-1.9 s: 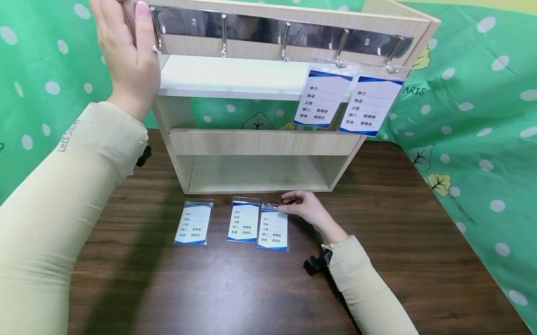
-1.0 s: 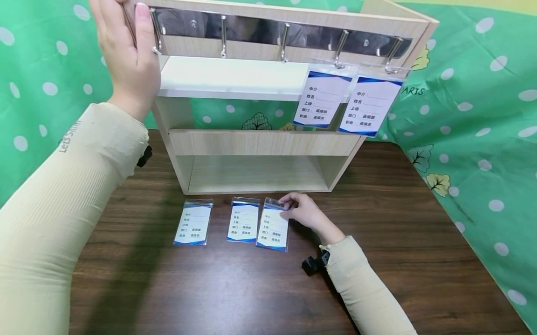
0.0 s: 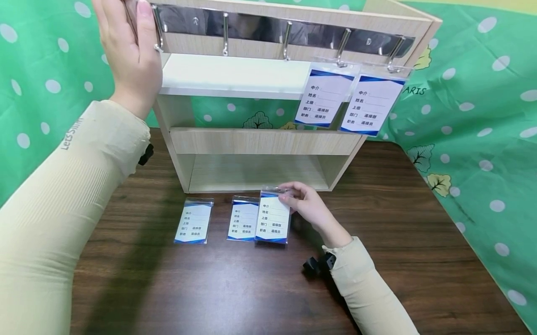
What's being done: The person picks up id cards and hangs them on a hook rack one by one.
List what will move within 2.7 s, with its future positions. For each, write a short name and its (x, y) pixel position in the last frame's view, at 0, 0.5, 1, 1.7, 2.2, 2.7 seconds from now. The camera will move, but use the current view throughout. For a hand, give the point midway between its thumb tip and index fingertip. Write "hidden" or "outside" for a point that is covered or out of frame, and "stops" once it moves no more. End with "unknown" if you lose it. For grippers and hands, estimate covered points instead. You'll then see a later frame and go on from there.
blue and white ID card: (274, 217) (270, 216) (264, 216) (260, 212) (256, 211) hidden
right hand: (288, 194) (282, 192) (275, 191) (269, 186) (265, 184) unknown

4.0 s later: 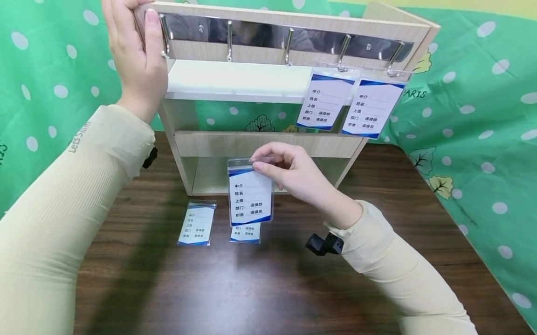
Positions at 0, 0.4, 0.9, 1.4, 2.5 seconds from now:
blue and white ID card: (250, 193) (250, 182) (249, 171) (257, 158) hidden
right hand: (261, 164) (261, 156) (259, 147) (270, 133) unknown

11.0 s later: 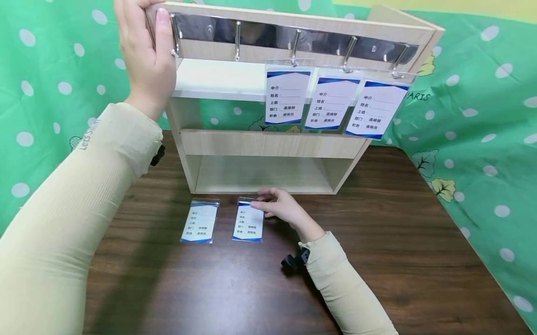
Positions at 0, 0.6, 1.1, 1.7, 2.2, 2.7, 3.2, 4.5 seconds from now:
right hand: (262, 199) (263, 205) (263, 213) (263, 215) (263, 215) (262, 214) (263, 217) (262, 194)

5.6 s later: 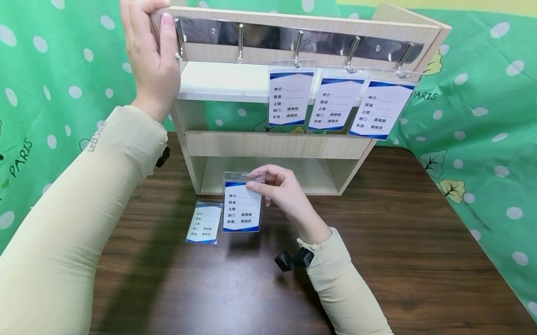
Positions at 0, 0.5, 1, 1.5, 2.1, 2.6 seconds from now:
blue and white ID card: (243, 203) (243, 186) (235, 161) (226, 142) (215, 126) hidden
right hand: (256, 182) (254, 164) (244, 138) (235, 118) (222, 95) unknown

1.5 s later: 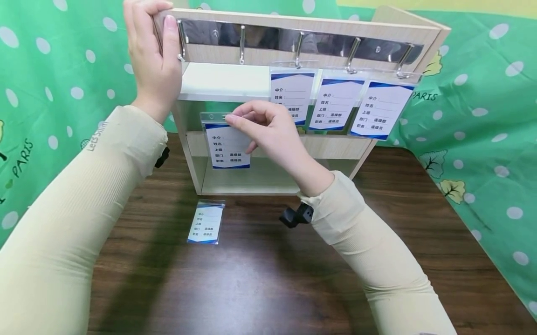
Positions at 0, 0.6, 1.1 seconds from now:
blue and white ID card: (227, 142) (217, 126) hidden
right hand: (237, 119) (224, 96) unknown

